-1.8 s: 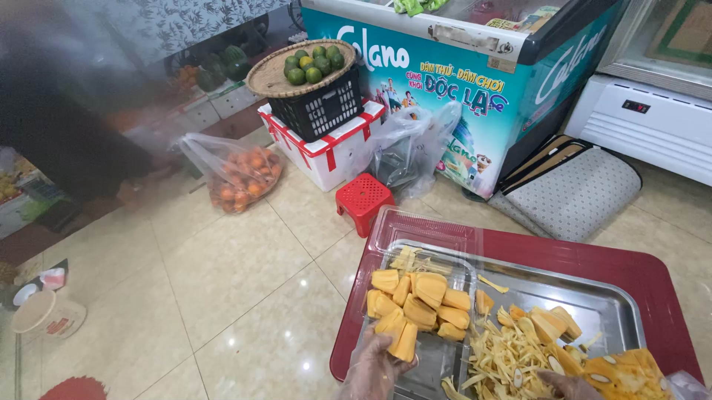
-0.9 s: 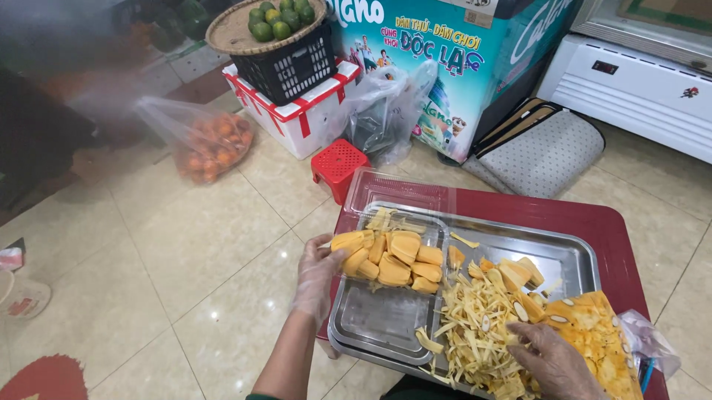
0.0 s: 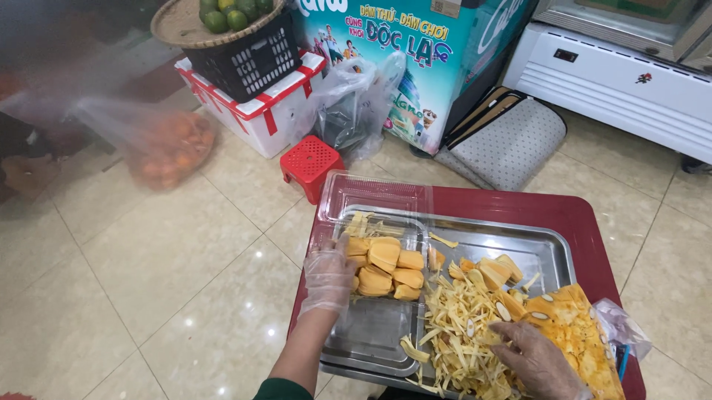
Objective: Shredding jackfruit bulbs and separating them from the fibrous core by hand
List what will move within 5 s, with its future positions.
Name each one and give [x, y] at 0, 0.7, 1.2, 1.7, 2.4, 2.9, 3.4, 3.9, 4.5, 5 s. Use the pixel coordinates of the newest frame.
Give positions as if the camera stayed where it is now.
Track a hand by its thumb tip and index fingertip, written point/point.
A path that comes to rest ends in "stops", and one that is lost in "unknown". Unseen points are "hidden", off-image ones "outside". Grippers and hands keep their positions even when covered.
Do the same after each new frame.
yellow jackfruit bulb: [356, 246] [360, 246] [313, 236] [351, 257] [350, 255] [350, 249] [354, 240] stops
left hand: [355, 261]/[345, 234] [360, 262]/[356, 233] [326, 241]/[311, 235] [339, 230]/[331, 245] [341, 254]/[337, 238] [356, 264]/[340, 233] [350, 263]/[348, 239] [343, 286]/[335, 253] [430, 340]/[438, 319] [437, 331]/[446, 316]
right hand: [493, 347]/[489, 326] [491, 335]/[489, 326] [491, 343]/[487, 334] [493, 348]/[490, 339] [498, 356]/[494, 348] [496, 355]/[492, 348] [495, 353]/[492, 347] [507, 329]/[492, 289] [533, 283]/[524, 263] [510, 305]/[525, 318]

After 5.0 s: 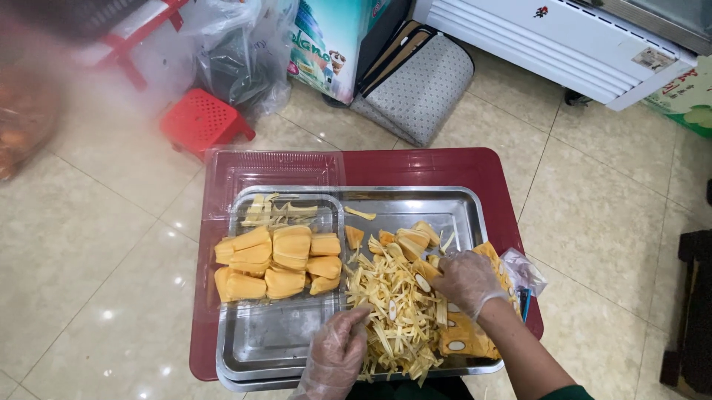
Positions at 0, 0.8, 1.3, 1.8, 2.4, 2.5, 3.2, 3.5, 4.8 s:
yellow jackfruit bulb: [428, 271] [418, 295] [400, 305] [391, 352] [370, 308] [372, 306] [379, 305] [378, 306] [396, 343]
left hand: [360, 326]/[368, 308] [415, 304]/[428, 278] [396, 310]/[406, 286] [396, 349]/[407, 339] [361, 314]/[371, 289] [368, 308]/[372, 282] [372, 310]/[366, 288] [378, 311]/[362, 282] [390, 339]/[416, 329]
right hand: [432, 275]/[447, 285] [430, 301]/[418, 294] [413, 325]/[418, 322] [445, 283]/[447, 288] [416, 319]/[405, 316] [407, 320]/[407, 323] [397, 327]/[402, 311] [392, 329]/[399, 311] [421, 293]/[418, 291]

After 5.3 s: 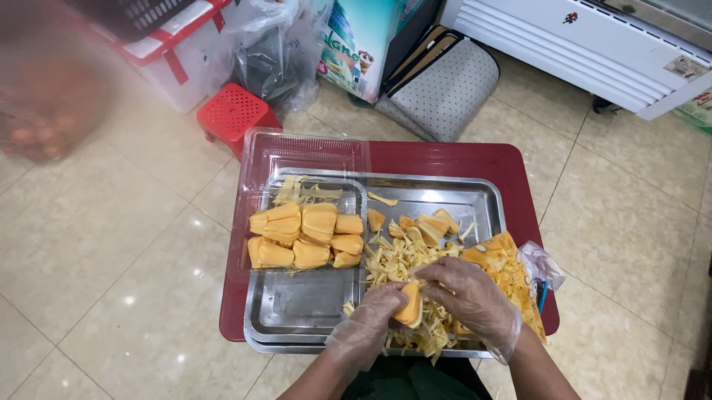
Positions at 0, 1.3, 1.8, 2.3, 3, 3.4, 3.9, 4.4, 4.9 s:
yellow jackfruit bulb: [408, 304] [405, 279] [407, 280] [407, 283] [409, 312] [391, 303] [221, 239] [250, 217] [259, 220]
left hand: [403, 295]/[412, 287] [399, 278]/[402, 265] [401, 279]/[400, 266] [404, 285]/[398, 272] [406, 302]/[432, 301] [386, 301]/[404, 283] [219, 244]/[199, 219] [245, 215]/[245, 200] [253, 217]/[244, 217]
right hand: [423, 287]/[417, 271] [430, 289]/[424, 285] [434, 287]/[427, 285] [434, 291]/[428, 286] [446, 276]/[441, 273] [447, 278]/[442, 260] [434, 277]/[434, 264] [432, 281]/[432, 269] [436, 283]/[431, 271]

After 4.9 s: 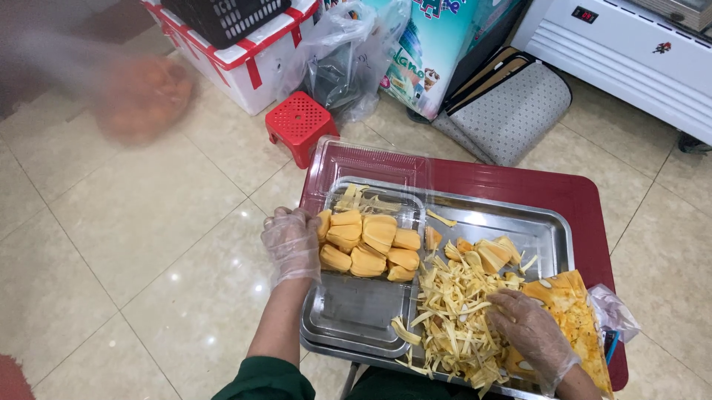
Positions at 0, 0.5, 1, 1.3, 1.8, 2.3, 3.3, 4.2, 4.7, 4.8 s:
jackfruit bulb with pale fibers: [493, 254] [493, 254] [493, 254] [493, 254] [493, 254] [493, 254] [493, 254] [524, 244] [485, 286] [479, 290]
left hand: [317, 220]/[308, 219] [309, 231]/[307, 228] [301, 239]/[303, 245] [311, 241]/[304, 243] [282, 247]/[284, 233] [347, 247]/[342, 210] [349, 249]/[311, 218] [469, 354]/[474, 336] [497, 303]/[479, 277] [485, 301]/[478, 280]
right hand: [491, 313]/[486, 299] [487, 310]/[486, 299] [487, 311]/[483, 299] [484, 311]/[482, 300] [494, 297]/[495, 299] [487, 304]/[485, 287] [513, 265]/[517, 249] [528, 255]/[531, 233] [480, 303]/[485, 271] [479, 310]/[483, 269]

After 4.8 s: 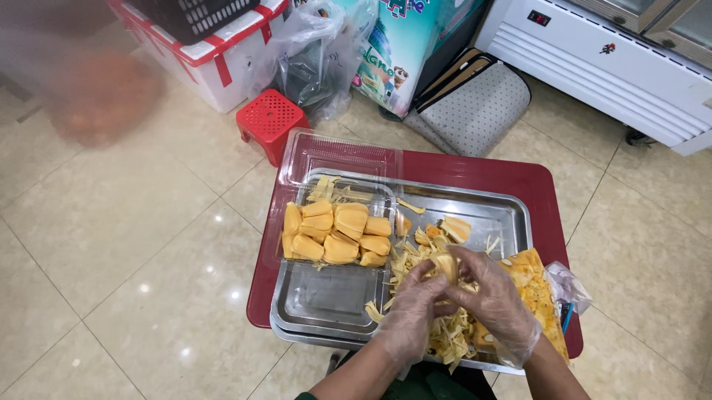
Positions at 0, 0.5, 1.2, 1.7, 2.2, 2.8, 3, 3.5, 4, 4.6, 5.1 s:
jackfruit bulb with pale fibers: [444, 268] [432, 270] [444, 270] [450, 277] [446, 274] [439, 272] [439, 276] [439, 280] [427, 275] stops
left hand: [449, 276]/[443, 259] [438, 275]/[442, 264] [447, 288]/[443, 257] [451, 293]/[449, 259] [456, 291]/[449, 259] [450, 292]/[448, 268] [450, 295]/[446, 271] [451, 297]/[450, 277] [427, 277]/[430, 257] [433, 278]/[432, 262] [435, 277]/[437, 261]
right hand: [444, 287]/[448, 248] [469, 284]/[467, 262] [462, 287]/[462, 270] [467, 284]/[468, 274] [463, 284]/[463, 273] [463, 278]/[467, 273] [457, 282]/[465, 275] [468, 280]/[466, 282] [472, 280]/[466, 276] [454, 289]/[448, 286] [450, 291]/[449, 291]

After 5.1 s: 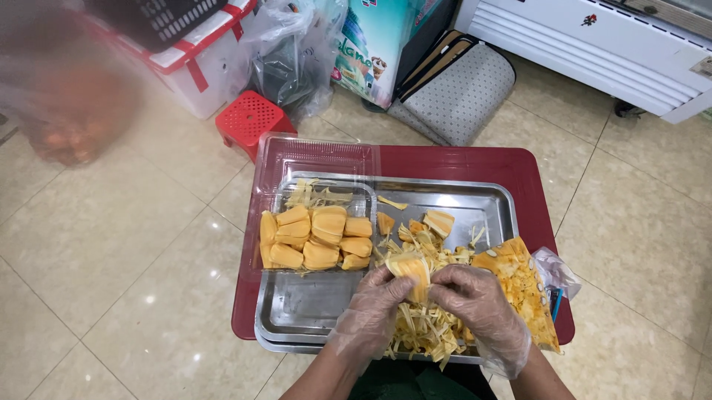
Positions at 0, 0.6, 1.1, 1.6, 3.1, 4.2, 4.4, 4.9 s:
left hand: [413, 279]/[416, 260] [429, 294]/[414, 257] [409, 287]/[407, 259] [409, 277]/[402, 247] [422, 283]/[407, 252] [420, 297]/[415, 260] [425, 302]/[416, 255] [427, 307]/[427, 260]
right hand: [430, 293]/[428, 293] [432, 297]/[435, 302] [458, 272]/[462, 282] [430, 287]/[427, 283] [432, 290]/[432, 289] [445, 280]/[441, 279] [429, 288]/[429, 284] [438, 289]/[434, 289]

